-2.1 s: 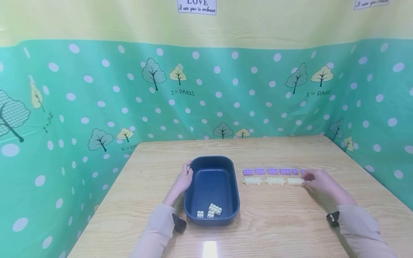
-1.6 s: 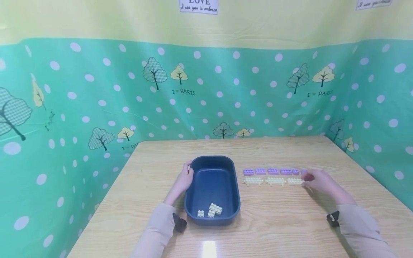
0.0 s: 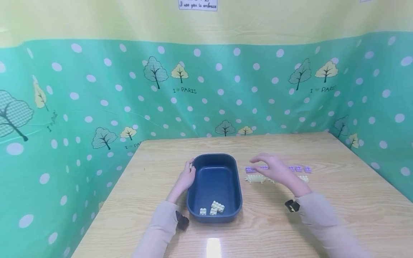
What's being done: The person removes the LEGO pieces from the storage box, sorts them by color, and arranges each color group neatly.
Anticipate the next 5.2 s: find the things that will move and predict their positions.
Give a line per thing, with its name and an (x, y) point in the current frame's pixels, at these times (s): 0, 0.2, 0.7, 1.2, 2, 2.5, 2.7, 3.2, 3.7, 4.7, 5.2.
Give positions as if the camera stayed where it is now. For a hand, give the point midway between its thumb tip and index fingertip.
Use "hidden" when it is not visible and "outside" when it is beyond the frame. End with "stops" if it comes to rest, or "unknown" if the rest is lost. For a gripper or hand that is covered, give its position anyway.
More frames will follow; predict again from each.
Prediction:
medium cream LEGO brick: (218, 206) (218, 206) (218, 206) (218, 206) (218, 206) (218, 206) (218, 207) (216, 205) (210, 201) (212, 202) (208, 198)
right hand: (250, 166) (242, 168) (228, 175) (217, 184) (208, 196) (208, 207) (210, 206) (211, 201) (210, 200) (211, 203) (208, 199)

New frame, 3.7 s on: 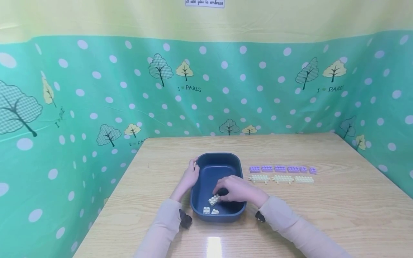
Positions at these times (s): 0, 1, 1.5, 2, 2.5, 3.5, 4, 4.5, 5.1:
medium cream LEGO brick: (214, 200) (216, 201) (213, 197) (212, 194) (219, 186) (248, 175) (267, 168) (281, 167) (295, 170)
right hand: (214, 199) (215, 202) (212, 198) (211, 195) (218, 187) (249, 175) (268, 169) (284, 168) (298, 170)

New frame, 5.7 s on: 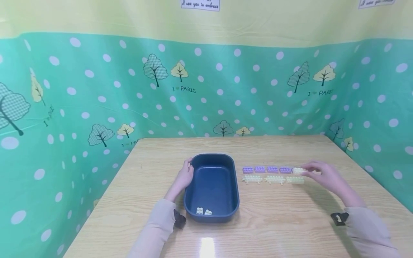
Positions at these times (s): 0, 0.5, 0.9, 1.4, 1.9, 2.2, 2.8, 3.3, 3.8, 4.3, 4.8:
medium cream LEGO brick: (299, 171) (305, 173) (309, 175) (311, 177) stops
right hand: (302, 172) (309, 174) (311, 176) (313, 179) (313, 180) (314, 181) (314, 182) (310, 172) (286, 164) (256, 163) (229, 173)

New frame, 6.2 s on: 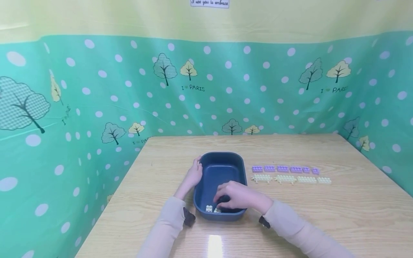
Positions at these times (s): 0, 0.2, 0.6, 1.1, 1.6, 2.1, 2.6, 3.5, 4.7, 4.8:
small cream LEGO brick: (217, 210) (217, 210) (218, 206) (218, 204) (218, 205) (216, 201) (216, 191) (256, 174) (314, 167) (318, 168)
right hand: (213, 207) (213, 211) (215, 208) (216, 206) (217, 207) (213, 204) (215, 194) (255, 176) (317, 168) (320, 168)

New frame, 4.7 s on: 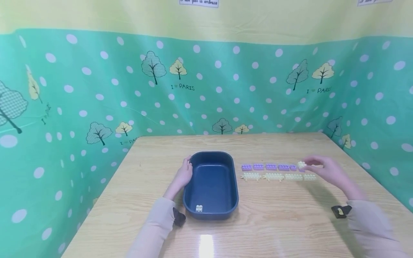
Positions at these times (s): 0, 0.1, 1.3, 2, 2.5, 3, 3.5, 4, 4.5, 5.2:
small cream LEGO brick: (301, 165) (304, 165) (321, 177) stops
right hand: (304, 166) (307, 166) (323, 178) (323, 178) (313, 166) (280, 162) (255, 163) (232, 168) (214, 180) (198, 199)

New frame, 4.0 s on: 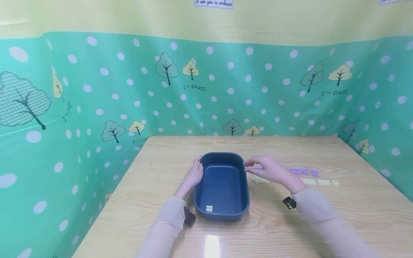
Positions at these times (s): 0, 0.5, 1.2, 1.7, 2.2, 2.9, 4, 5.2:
small cream LEGO brick: (209, 209) (209, 209) (209, 209) (209, 209) (208, 208) (214, 203) (214, 202) (224, 184)
right hand: (243, 169) (225, 181) (208, 199) (207, 205) (208, 213) (210, 205) (211, 205) (222, 186)

